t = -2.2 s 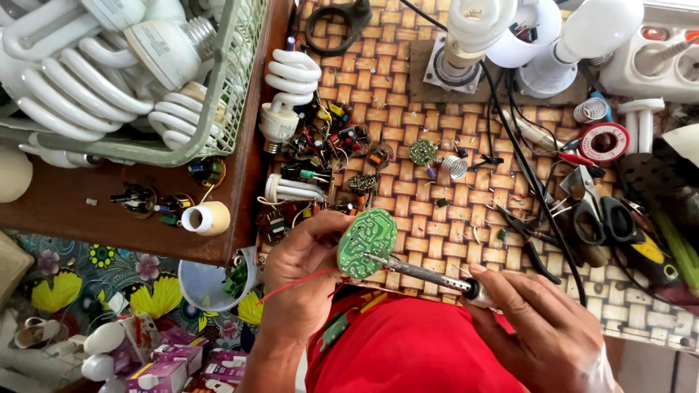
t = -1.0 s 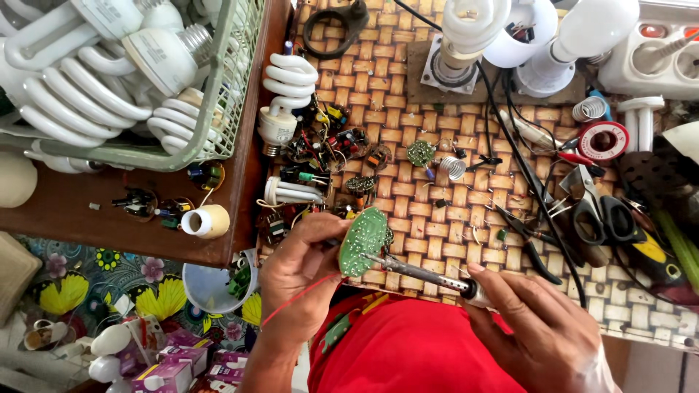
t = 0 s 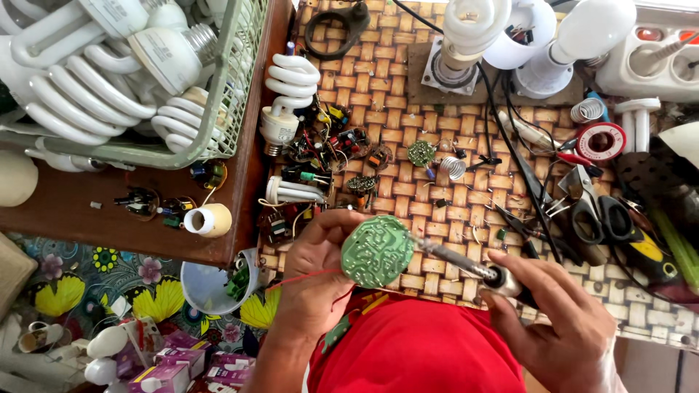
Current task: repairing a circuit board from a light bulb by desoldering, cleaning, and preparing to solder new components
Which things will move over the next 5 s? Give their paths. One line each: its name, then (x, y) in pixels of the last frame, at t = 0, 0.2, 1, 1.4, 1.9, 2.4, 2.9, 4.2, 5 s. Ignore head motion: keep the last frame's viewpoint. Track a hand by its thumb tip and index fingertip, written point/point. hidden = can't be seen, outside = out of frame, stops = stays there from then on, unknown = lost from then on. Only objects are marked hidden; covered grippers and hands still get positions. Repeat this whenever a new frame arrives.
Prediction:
round circuit board with red wires: (377, 251) (379, 252) (371, 248) (373, 244) (379, 241) (381, 240) (380, 240) (385, 235) (382, 233)
soldering iron: (495, 277) (493, 284) (479, 288) (479, 286) (484, 286) (485, 284) (485, 284) (484, 280) (479, 279)
left hand: (363, 266)/(359, 219) (365, 270)/(358, 223) (360, 261)/(347, 237) (362, 263)/(350, 229) (369, 260)/(355, 223) (370, 257)/(363, 223) (374, 256)/(360, 226) (360, 252)/(369, 219) (363, 246)/(365, 215)
right hand: (485, 293)/(503, 257) (482, 299)/(495, 260) (472, 301)/(479, 268) (470, 300)/(479, 265) (476, 299)/(485, 264) (478, 297)/(491, 267) (477, 293)/(489, 261) (475, 290)/(489, 259) (472, 288)/(486, 262)

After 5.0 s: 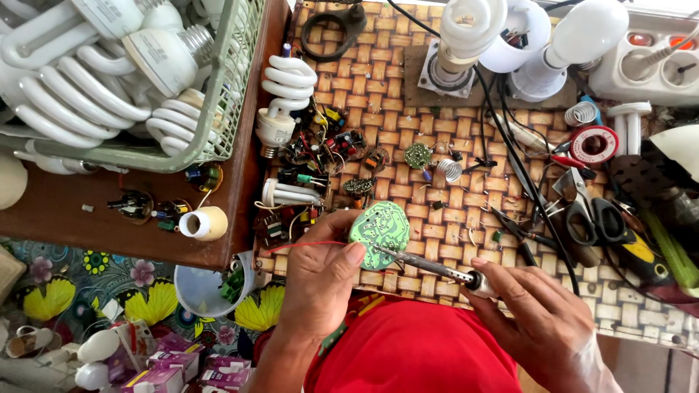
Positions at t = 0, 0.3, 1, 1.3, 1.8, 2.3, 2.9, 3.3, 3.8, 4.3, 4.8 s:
round circuit board with red wires: (379, 235) (379, 235) (372, 229) (373, 228) (369, 231) (360, 211) (365, 215) (417, 228) (463, 231) (515, 238) (563, 230)
soldering iron: (475, 281) (475, 281) (478, 280) (478, 278) (510, 264) (432, 129) (373, 92) (382, 97) stops
black capacitor with short leads: hidden hidden hidden hidden hidden hidden hidden hidden (416, 238) (413, 229) (471, 194)
left hand: (360, 248)/(362, 217) (361, 247)/(365, 216) (361, 249)/(361, 215) (359, 246)/(361, 214) (343, 248)/(359, 213) (344, 225)/(347, 193) (345, 225)/(350, 197) (401, 235)/(412, 208) (399, 226)/(437, 213) (428, 235)/(437, 210) (491, 200)/(498, 177)
right hand: (469, 289)/(482, 263) (466, 290)/(480, 264) (477, 292)/(488, 266) (477, 291)/(488, 265) (494, 270)/(506, 246) (436, 153)/(432, 116) (386, 115)/(384, 83) (401, 266)/(430, 191) (447, 261)/(472, 195) (507, 274)/(520, 206) (544, 261)/(581, 203)

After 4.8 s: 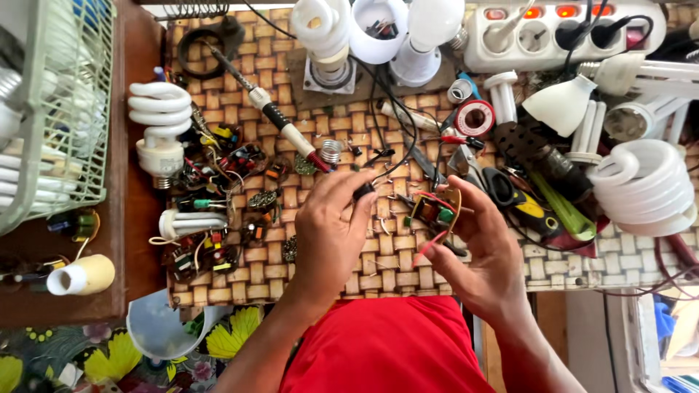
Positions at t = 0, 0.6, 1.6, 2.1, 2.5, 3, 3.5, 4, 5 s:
round circuit board with red wires: (440, 211) (461, 209) (336, 236) (333, 234) (325, 237) (328, 247) (329, 247) (326, 251) (328, 252)
black capacitor with short leads: (364, 190) (400, 144) stops
dark capacitor with long leads: hidden hidden (441, 200) (432, 201) (444, 219) (405, 244) (396, 255) (403, 238) (391, 250)
left hand: (374, 194)/(374, 171) (420, 185)/(421, 169) (319, 244)/(324, 215) (324, 259)/(311, 228) (321, 262)/(303, 235) (312, 264)/(305, 239) (308, 262)/(316, 237) (331, 283)/(309, 254) (336, 279)/(309, 268)
right hand: (427, 244)/(452, 181) (450, 246)/(472, 176) (436, 206)/(455, 205) (428, 203)/(444, 206) (438, 226)/(447, 222) (401, 253)/(411, 238) (389, 265)/(403, 246) (402, 250)/(411, 235) (389, 260)/(395, 243)

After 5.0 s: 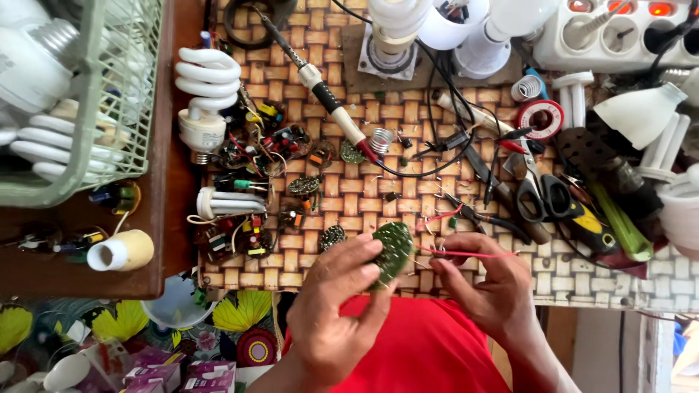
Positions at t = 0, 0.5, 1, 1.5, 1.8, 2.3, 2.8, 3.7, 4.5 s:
dark capacitor with long leads: (440, 252) (441, 262) (450, 270) (448, 279) (441, 281) (438, 281) (435, 278) (437, 267) (436, 275)
left hand: (394, 282)/(373, 269) (389, 283)/(362, 245) (393, 287)/(367, 247) (393, 293)/(362, 250) (392, 294)/(360, 251) (395, 295)/(363, 255) (387, 290)/(356, 252) (391, 288)/(360, 250) (394, 287)/(363, 251)
right hand: (436, 262)/(444, 245) (438, 274)/(440, 252) (439, 277)/(456, 261) (436, 277)/(455, 266) (427, 278)/(447, 268) (426, 280)/(441, 270) (422, 274)/(435, 267) (428, 273)/(435, 252) (426, 271)/(439, 261)

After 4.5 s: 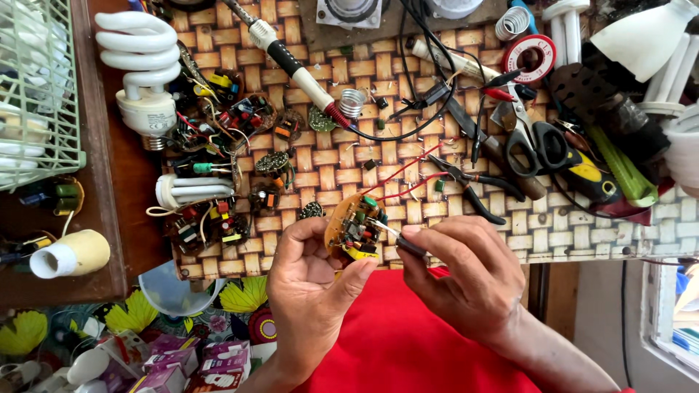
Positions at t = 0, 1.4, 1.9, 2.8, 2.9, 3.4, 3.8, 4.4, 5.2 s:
dark capacitor with long leads: (412, 247) (401, 252) (394, 245) (395, 253) (396, 253) (395, 254) (397, 254) (400, 250) (407, 242)
left hand: (369, 263)/(334, 228) (366, 264)/(331, 229) (360, 261)/(325, 224) (356, 259)/(327, 220) (356, 259)/(327, 220) (355, 256)/(331, 217) (356, 257)/(331, 218) (359, 256)/(334, 221) (371, 260)/(341, 223)
right hand: (402, 242)/(414, 231) (390, 249)/(401, 239) (389, 246)/(390, 236) (387, 246)/(391, 236) (389, 247)/(390, 238) (387, 247)/(390, 238) (389, 246)/(389, 239) (390, 247)/(390, 238) (398, 245)/(396, 228)

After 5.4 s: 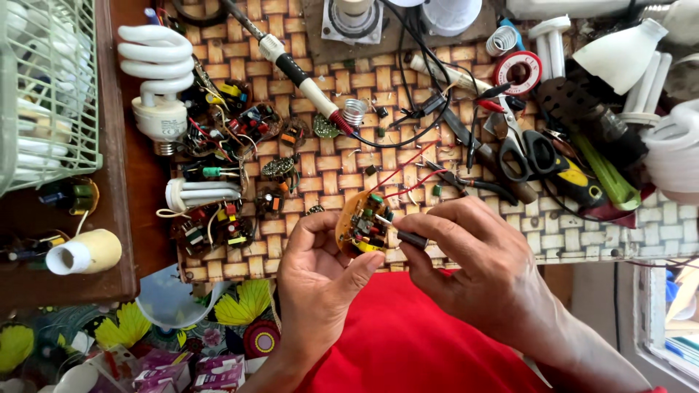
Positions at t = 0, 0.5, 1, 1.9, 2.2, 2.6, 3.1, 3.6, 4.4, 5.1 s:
left hand: (379, 256)/(349, 220) (378, 259)/(350, 221) (376, 260)/(348, 226) (372, 261)/(348, 228) (373, 261)/(350, 223) (374, 255)/(352, 223) (371, 252)/(353, 222) (373, 255)/(352, 222) (374, 253)/(354, 217) (383, 252)/(367, 207)

